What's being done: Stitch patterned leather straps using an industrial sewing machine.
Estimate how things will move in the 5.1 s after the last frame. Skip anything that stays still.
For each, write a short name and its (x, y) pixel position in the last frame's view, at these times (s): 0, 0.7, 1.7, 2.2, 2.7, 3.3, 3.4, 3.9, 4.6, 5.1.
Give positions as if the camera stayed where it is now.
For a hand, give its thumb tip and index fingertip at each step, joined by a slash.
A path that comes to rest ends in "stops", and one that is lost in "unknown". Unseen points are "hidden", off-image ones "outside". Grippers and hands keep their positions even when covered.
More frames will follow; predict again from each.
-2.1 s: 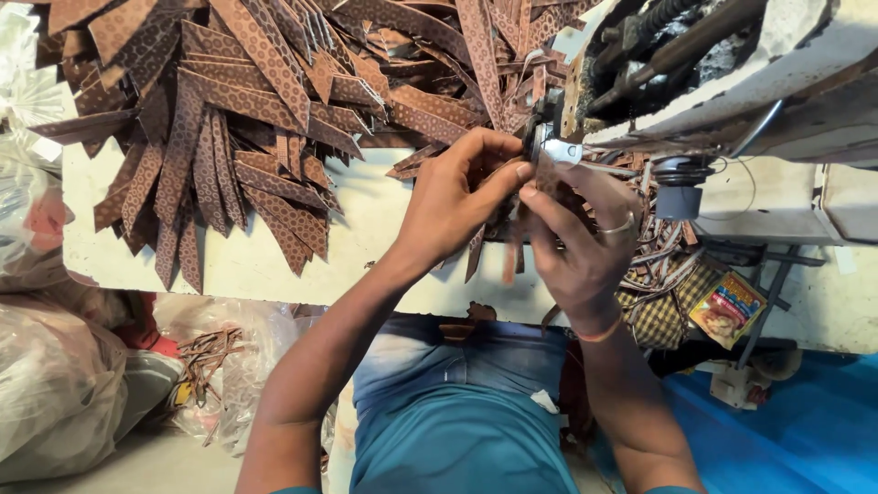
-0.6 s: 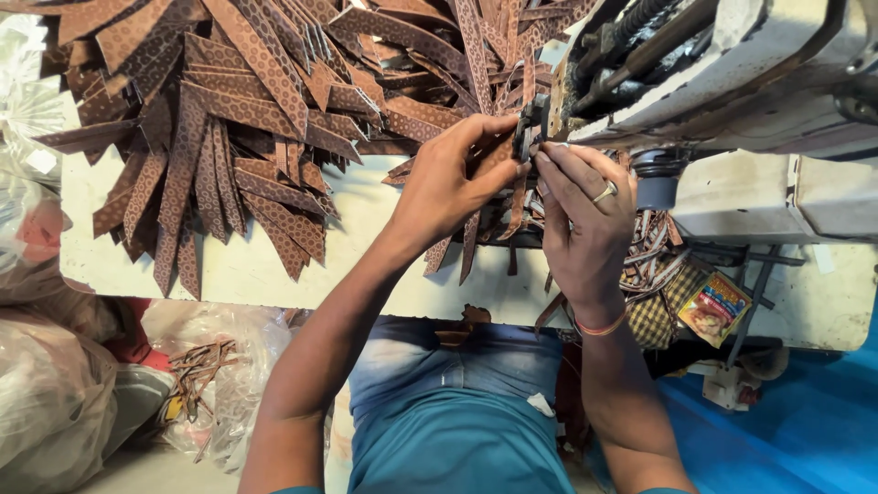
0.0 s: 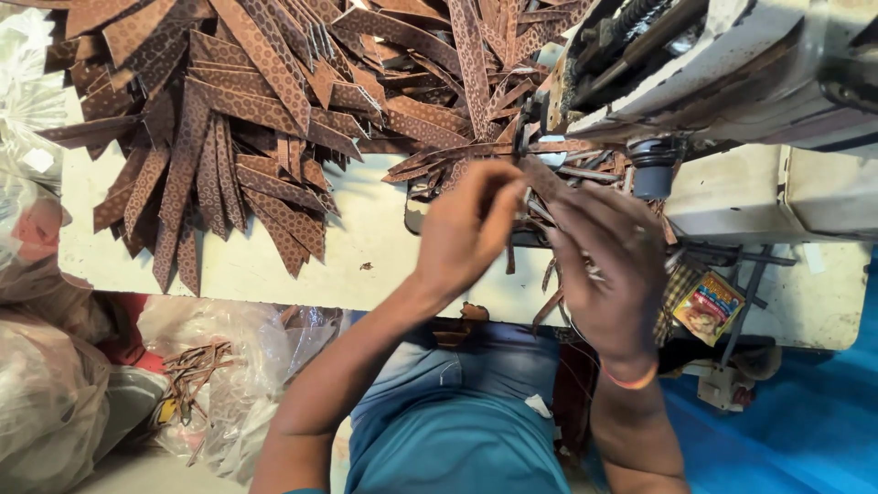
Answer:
brown patterned V-shaped leather strap: (538, 173) (489, 120) (492, 102) (489, 91) (494, 52) (503, 76) stops
brown patterned V-shaped leather strap: (236, 106) (236, 106) (236, 106) (236, 106) (236, 106) (236, 106) (236, 106) (303, 204) (560, 329) (523, 300)
thin leather strip: (565, 145) (525, 226) (521, 210) (528, 193) (509, 155) hidden hidden hidden hidden hidden
thin leather strip: hidden hidden hidden hidden hidden (611, 195) (621, 199) (581, 258) (528, 271) (520, 324)
left hand: (524, 201)/(520, 188) (520, 215)/(510, 164) (513, 192)/(506, 147) (520, 145)/(522, 139) (506, 90)/(498, 81) (236, 159)/(222, 143) (198, 138)/(156, 120) (263, 246)/(258, 227) (521, 312)/(526, 295) (498, 298)/(502, 283)
right hand: (555, 226)/(557, 203) (560, 194)/(542, 168) (826, 251)/(844, 233) unknown

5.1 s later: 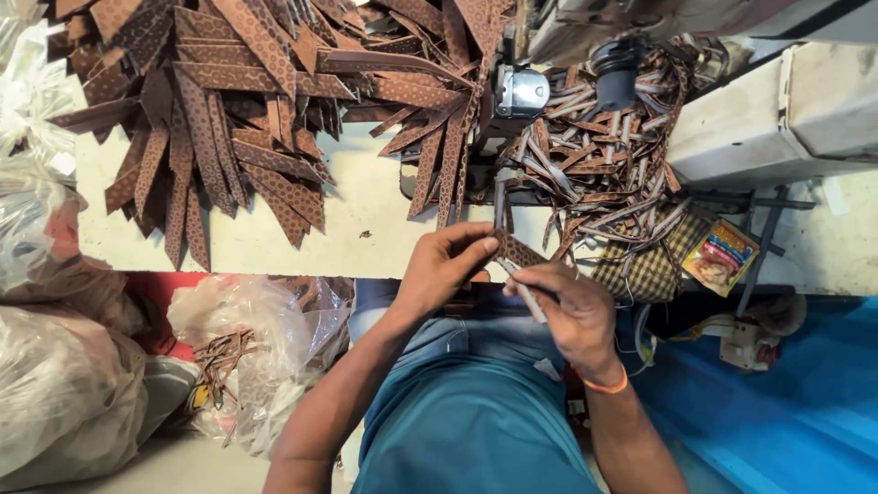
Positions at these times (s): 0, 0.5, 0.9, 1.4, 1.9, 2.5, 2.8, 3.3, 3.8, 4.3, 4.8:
brown patterned V-shaped leather strap: (521, 255) (528, 292) (533, 299) (536, 304) (534, 308) (542, 206) (538, 142) (530, 136) (526, 118) (526, 115) (523, 96)
thin leather strip: (512, 268) (517, 250) (523, 259) (524, 255) (522, 252) (528, 128) (501, 153) (493, 143) (498, 137) (506, 167) (504, 131)
left hand: (490, 244)/(496, 232) (510, 286)/(513, 262) (509, 292)/(511, 270) (505, 290)/(504, 281) (511, 291)/(503, 281) (518, 168)/(499, 144) (511, 101)/(496, 87) (501, 98)/(491, 88) (501, 96)/(491, 79) (502, 98)/(492, 80) (503, 89)/(496, 56)
right hand: (527, 293)/(519, 279) (521, 268)/(521, 257) (528, 261)/(534, 246) (528, 244)/(549, 228) (527, 239)/(549, 222) (518, 211)/(544, 166) (519, 140)/(535, 100) (514, 134)/(527, 93) (510, 125)/(511, 90) (509, 143)/(500, 130) (533, 108)/(526, 81)

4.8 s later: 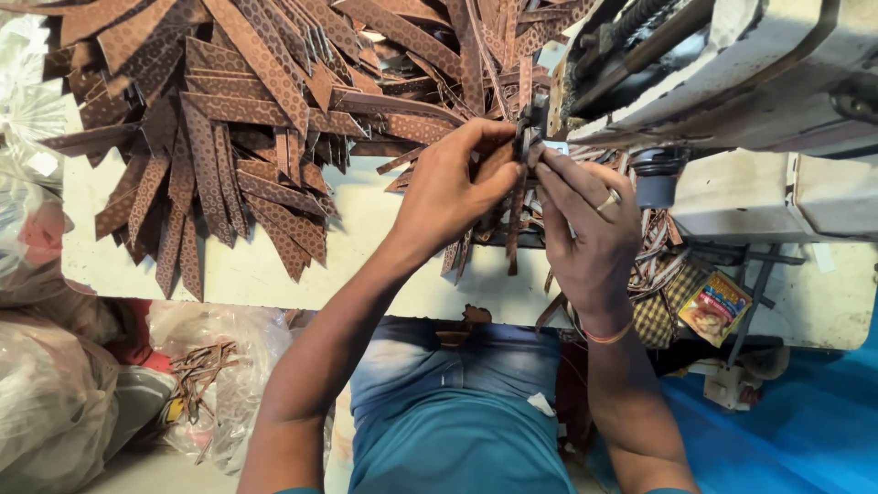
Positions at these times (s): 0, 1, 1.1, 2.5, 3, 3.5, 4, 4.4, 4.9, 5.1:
brown patterned V-shaped leather strap: (530, 161) (524, 164) (541, 194) (482, 97) (498, 76) (508, 18) (467, 81) (478, 57) stops
thin leather strip: (517, 213) (565, 163) (572, 155) hidden (534, 207) (513, 161) hidden hidden hidden hidden
thin leather strip: hidden hidden hidden hidden hidden hidden hidden (604, 243) (484, 269) (488, 281)
chained bunch of patterned leather straps: (439, 96) (439, 96) (439, 96) (439, 96) (439, 96) (447, 76) (448, 85) (459, 81) (444, 138) (444, 138)
left hand: (515, 166)/(508, 131) (503, 165)/(500, 140) (523, 201)/(516, 181) (518, 179)/(509, 150) (514, 129)/(509, 140) (498, 50)/(482, 30) (458, 160)/(454, 103) (474, 145)/(466, 101) (492, 287)/(497, 286) (446, 277)/(454, 271)
right hand: (545, 188)/(541, 165) (562, 198)/(559, 166) (574, 215)/(574, 188) (574, 196)/(559, 146) unknown

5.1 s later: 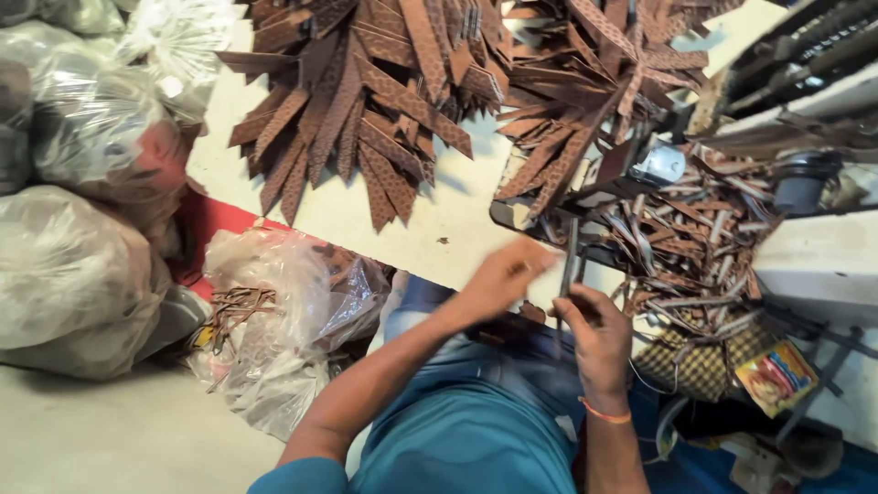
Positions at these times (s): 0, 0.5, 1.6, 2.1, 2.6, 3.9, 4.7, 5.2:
brown patterned V-shaped leather strap: (398, 96) (396, 101) (606, 343) (595, 305) (583, 340) (588, 350) (613, 298) (637, 250)
thin leather strip: (567, 274) (593, 286) (592, 282) (572, 284) (596, 297) (596, 297) (629, 237) (671, 185)
left hand: (533, 254)/(540, 252) (360, 105)/(346, 95) (581, 299)/(586, 292) (568, 272)/(573, 263) (572, 327)/(586, 313) (577, 334)/(569, 316) (615, 268)/(612, 247) (645, 225)/(640, 192)
right hand: (563, 305)/(570, 283) (591, 310)/(589, 300) (585, 319)/(579, 301) (570, 340)/(568, 326) (592, 319)/(597, 307) (604, 294)/(629, 288) (592, 303)/(627, 273) (631, 255)/(669, 220)

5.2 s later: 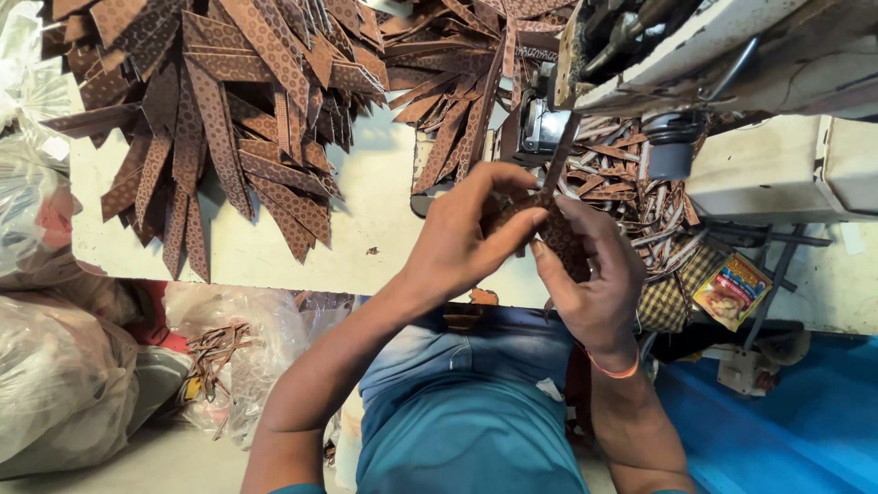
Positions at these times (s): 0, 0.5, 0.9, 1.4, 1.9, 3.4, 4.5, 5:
brown patterned V-shaped leather strap: (551, 229) (550, 168) (549, 160) (532, 149) (548, 142) (535, 134) (514, 77) (490, 59)
thin leather strip: (557, 162) (514, 192) (510, 185) (497, 191) (503, 195) (566, 112) hidden (531, 153)
left hand: (540, 214)/(528, 179) (528, 141)/(514, 119) (521, 131)/(512, 117) (512, 137)/(515, 115) (530, 135)/(521, 118) (508, 96)/(503, 94) (533, 159)/(526, 111) (511, 106)/(515, 114)
right hand: (541, 244)/(566, 199) (535, 178)/(553, 134) (530, 166)/(549, 120) (542, 155)/(536, 140) (537, 174)/(535, 161) (543, 170)/(544, 138) (588, 146)/(571, 104) unknown

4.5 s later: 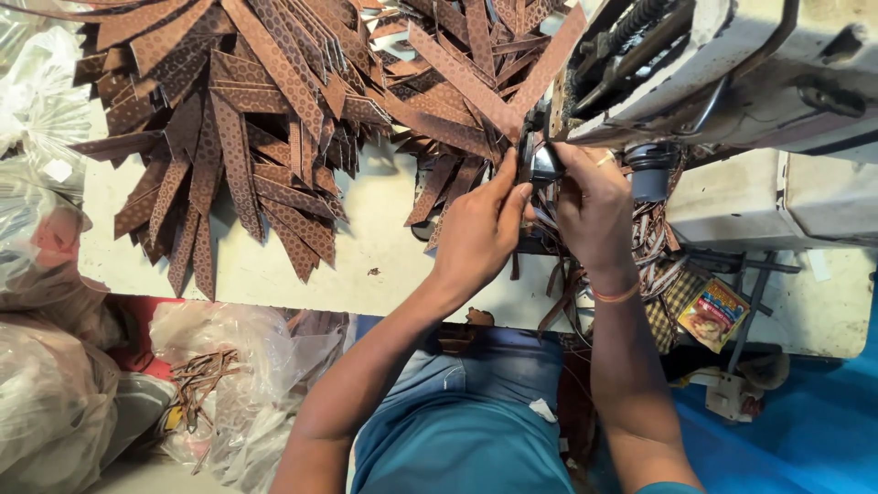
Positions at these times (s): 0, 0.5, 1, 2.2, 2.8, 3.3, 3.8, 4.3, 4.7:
brown patterned V-shaped leather strap: (505, 117) (482, 100) (492, 54) stops
brown patterned V-shaped leather strap: (250, 97) (250, 97) (250, 97) (234, 125) (418, 268) (510, 314) (526, 322) stops
thin leather strip: hidden hidden hidden hidden (620, 209) (584, 194) (602, 226) (590, 213) (590, 213)
chained bunch of patterned leather straps: (460, 96) (460, 96) (484, 75) (472, 109) stops
left hand: (524, 190)/(517, 147) (503, 143)/(506, 149) (515, 92)/(507, 99) (230, 144)/(202, 143) (364, 266)/(367, 250) (470, 297)/(476, 287) (487, 299)/(492, 291) stops

